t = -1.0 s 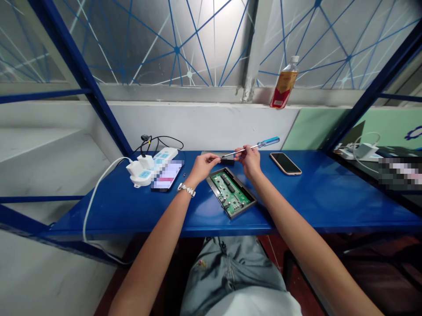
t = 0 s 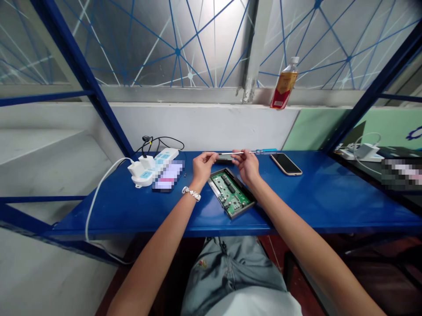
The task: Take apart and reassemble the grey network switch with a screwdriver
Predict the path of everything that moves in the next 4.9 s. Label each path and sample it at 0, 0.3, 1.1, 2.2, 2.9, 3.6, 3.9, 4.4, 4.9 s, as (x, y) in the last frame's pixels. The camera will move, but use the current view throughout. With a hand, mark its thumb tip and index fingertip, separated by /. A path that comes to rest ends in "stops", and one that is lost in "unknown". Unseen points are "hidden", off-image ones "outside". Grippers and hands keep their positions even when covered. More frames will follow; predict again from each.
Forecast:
blue-handled screwdriver: (251, 152) (255, 153) (250, 143) (219, 144) stops
left hand: (217, 153)/(217, 156) (207, 161)/(207, 163) (206, 170)/(208, 169) (216, 173)/(221, 170) (220, 170)/(222, 170) (220, 171)/(222, 170) (220, 170)/(222, 167) stops
right hand: (245, 150)/(244, 151) (249, 151)/(249, 151) (239, 144)/(241, 150) (214, 155)/(215, 159) (210, 143)/(222, 148) (213, 145)/(221, 150) (215, 145)/(218, 151) (212, 145)/(224, 151) (214, 145)/(217, 150)

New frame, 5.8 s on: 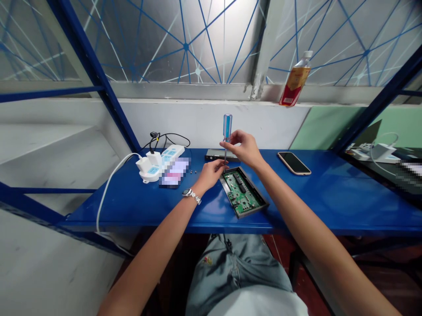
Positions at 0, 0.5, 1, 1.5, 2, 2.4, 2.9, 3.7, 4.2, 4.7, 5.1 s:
blue-handled screwdriver: (226, 140) (230, 141) (227, 141) (227, 140) (228, 140) (229, 141) (228, 141) (230, 139) (236, 139) (252, 144) (250, 146)
left hand: (226, 166)/(229, 164) (225, 167)/(229, 165) (224, 167)/(228, 166) (225, 167)/(229, 165) (226, 167)/(228, 164) (227, 167)/(227, 167) (226, 168)/(228, 167) (225, 168)/(227, 168) (223, 164)/(223, 164) (216, 159)/(216, 167) (214, 157)/(214, 165)
right hand: (222, 143)/(228, 142) (222, 155)/(228, 156) (223, 156)/(224, 153) (224, 157)/(227, 159) (224, 158)/(226, 159) (222, 159)/(227, 158) (224, 157)/(222, 158) (224, 156)/(224, 152) (228, 153)/(227, 155) (240, 143)/(242, 148) (237, 145)/(239, 149)

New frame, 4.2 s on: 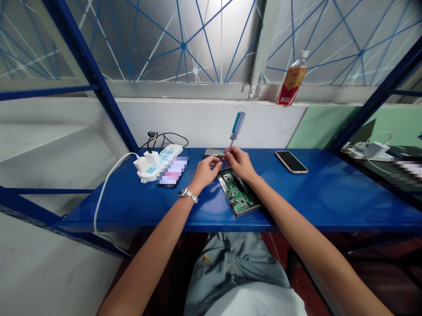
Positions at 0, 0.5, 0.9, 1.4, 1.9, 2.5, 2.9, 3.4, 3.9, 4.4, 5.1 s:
blue-handled screwdriver: (233, 138) (249, 143) (248, 145) (245, 148) (254, 148) (267, 152) (265, 153) (267, 151) (255, 170) (251, 163) (251, 163)
green circuit board: (239, 191) (239, 191) (239, 191) (239, 191) (239, 191) (239, 191) (239, 191) (239, 191) (236, 182) (234, 183) (228, 184)
grey metal switch base tray: (240, 192) (240, 192) (240, 192) (240, 192) (240, 192) (240, 192) (240, 192) (240, 192) (237, 183) (237, 185) (233, 186)
left hand: (221, 163)/(221, 163) (214, 158)/(214, 166) (212, 156)/(212, 164) (208, 152)/(207, 160) (206, 156)/(205, 161) (200, 171)/(195, 174) (188, 165)/(191, 167) (221, 170)/(224, 171) (220, 163)/(223, 163) (219, 163)/(222, 164) (214, 162)/(212, 167)
right hand: (226, 152)/(225, 154) (238, 142)/(240, 147) (235, 144)/(237, 148) (232, 147)/(233, 149) (246, 148)/(246, 149) (254, 153)/(255, 155) (253, 154)/(254, 156) (256, 150)/(256, 157) (249, 173)/(251, 176) (233, 178)/(238, 178) (227, 180)/(231, 181)

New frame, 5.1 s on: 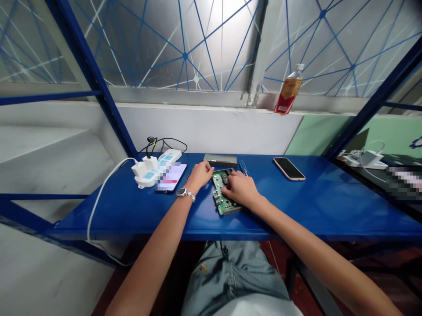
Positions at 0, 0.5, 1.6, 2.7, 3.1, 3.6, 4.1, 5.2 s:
green circuit board: (226, 191) (212, 192) hidden hidden (227, 167) (226, 169) (226, 169) (235, 178)
left hand: (213, 168)/(210, 173) (204, 162)/(198, 172) unknown
right hand: (225, 187)/(229, 187) (209, 187)/(214, 190) (220, 180)/(215, 178) (229, 170)/(229, 176) (236, 166)/(237, 173) (233, 169)/(233, 167) (228, 171)/(225, 168) (233, 169)/(236, 177)

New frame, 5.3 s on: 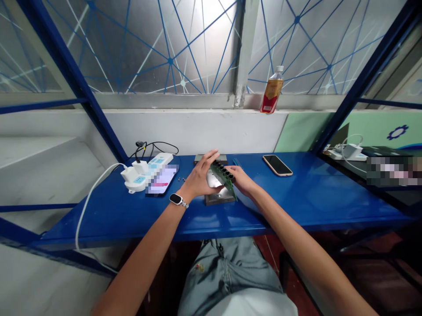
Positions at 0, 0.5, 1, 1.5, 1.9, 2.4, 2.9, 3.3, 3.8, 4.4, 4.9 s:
green circuit board: (224, 176) (221, 172) (222, 168) (220, 169) (215, 166) (220, 168) (220, 165) (213, 159) (212, 163) (208, 161) (218, 176)
left hand: (223, 187)/(222, 155) (222, 180)/(208, 144) (216, 169)/(214, 174) (209, 160)/(208, 170) (201, 159)/(201, 169) (222, 178)/(215, 174) (225, 184)/(218, 180) (206, 162)/(205, 170) (208, 165)/(216, 173) (221, 182)/(213, 158) (215, 175)/(221, 159)
right hand: (219, 169)/(226, 177) (222, 168)/(223, 170) (222, 165)/(224, 168) (222, 168)/(221, 170) (222, 167)/(222, 169) (220, 168)/(215, 169) (221, 168)/(215, 167) (221, 173)/(222, 153) (210, 187)/(212, 160) (224, 168)/(225, 177) (217, 172)/(222, 182)

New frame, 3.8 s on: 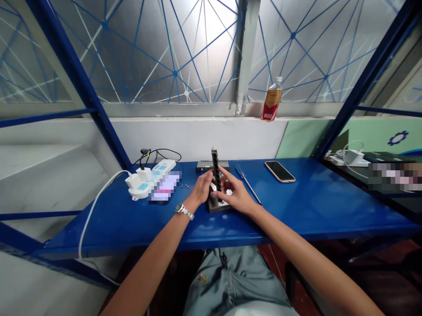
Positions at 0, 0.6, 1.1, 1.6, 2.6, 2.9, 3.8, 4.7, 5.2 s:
green circuit board: (216, 170) (212, 168) (222, 183) (224, 177) (216, 173) stops
left hand: (212, 172)/(220, 180) (225, 189)/(217, 165) (219, 182)/(225, 166) (212, 172)/(215, 163) (217, 176)/(217, 164) (210, 173)/(211, 167) (210, 173)/(210, 170) (206, 171)/(205, 170) (208, 170)/(206, 167)
right hand: (214, 194)/(216, 167) (228, 175)/(229, 184) (221, 179)/(226, 189) (223, 178)/(229, 184) (223, 187)/(220, 178) (225, 183)/(221, 177) (213, 202)/(218, 180) (224, 181)/(223, 170) (225, 180)/(228, 179)

